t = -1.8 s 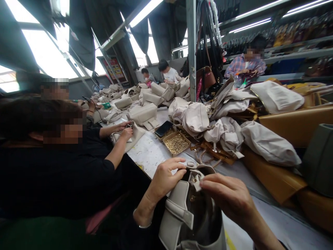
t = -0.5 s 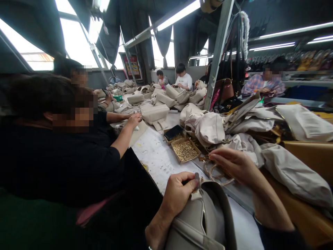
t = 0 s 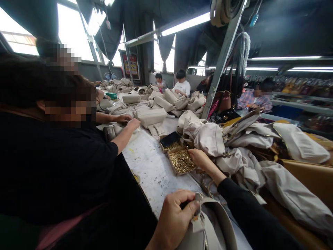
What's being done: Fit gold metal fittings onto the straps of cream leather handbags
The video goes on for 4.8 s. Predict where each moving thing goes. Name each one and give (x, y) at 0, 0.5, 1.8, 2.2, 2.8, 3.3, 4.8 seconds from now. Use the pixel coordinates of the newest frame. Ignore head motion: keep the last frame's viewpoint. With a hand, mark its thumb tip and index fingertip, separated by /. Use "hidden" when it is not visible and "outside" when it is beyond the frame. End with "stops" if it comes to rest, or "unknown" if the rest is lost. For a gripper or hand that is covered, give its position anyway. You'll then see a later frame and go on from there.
cream leather handbag: (207, 228) (201, 235) (207, 214) (206, 245) outside outside outside
small gold metal fitting: hidden hidden hidden (200, 150) (215, 200) (217, 200) hidden
left hand: (198, 202)/(203, 207) (193, 199)/(197, 199) (196, 198)/(196, 200) (200, 197)/(202, 197) (213, 203)/(220, 211) (213, 202)/(220, 206) (214, 223)/(218, 238)
right hand: (190, 154)/(189, 154) (188, 154)/(189, 151) (186, 150)/(187, 149) (199, 149)/(197, 151) (223, 208)/(220, 205) (223, 207)/(220, 206) (223, 234)/(221, 245)

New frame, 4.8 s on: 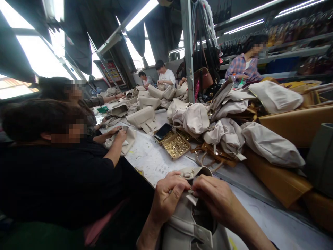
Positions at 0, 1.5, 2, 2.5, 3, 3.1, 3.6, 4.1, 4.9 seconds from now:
left hand: (185, 185)/(193, 194) (191, 176)/(195, 167) (195, 163)/(192, 170) (195, 167)/(190, 172) (196, 166)/(194, 170) (196, 166)/(194, 171) (189, 178)/(191, 160) (191, 171)/(194, 165) (195, 168)/(194, 165)
right hand: (196, 190)/(196, 198) (202, 174)/(201, 175) (201, 171)/(199, 175) (194, 177)/(193, 181) (197, 173)/(196, 174) (198, 172)/(196, 175) (198, 171)/(197, 173) (196, 174)/(196, 176) (201, 173)/(198, 173)

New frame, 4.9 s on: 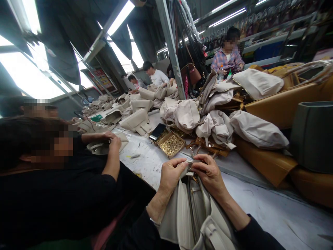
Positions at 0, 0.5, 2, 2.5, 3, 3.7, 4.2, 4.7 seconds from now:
cream leather handbag: (194, 214) (193, 213) (187, 176) (188, 183) (186, 196) (186, 213) (189, 206) (191, 195)
left hand: (187, 163)/(187, 160) (187, 164)/(187, 161) (190, 167)/(187, 162) (190, 175)/(188, 163) (182, 176)/(184, 165) (178, 172)/(177, 166) (175, 174)/(177, 165) (171, 178)/(174, 171)

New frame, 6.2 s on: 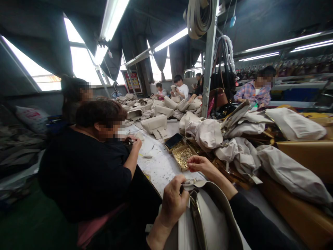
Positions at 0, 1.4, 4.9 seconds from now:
cream leather handbag: (204, 219) (226, 241) (206, 234)
left hand: (183, 185)/(187, 180) (212, 225)/(220, 228) (203, 220)/(213, 218)
right hand: (186, 163)/(188, 164) (220, 207)/(219, 216) (201, 206)/(219, 216)

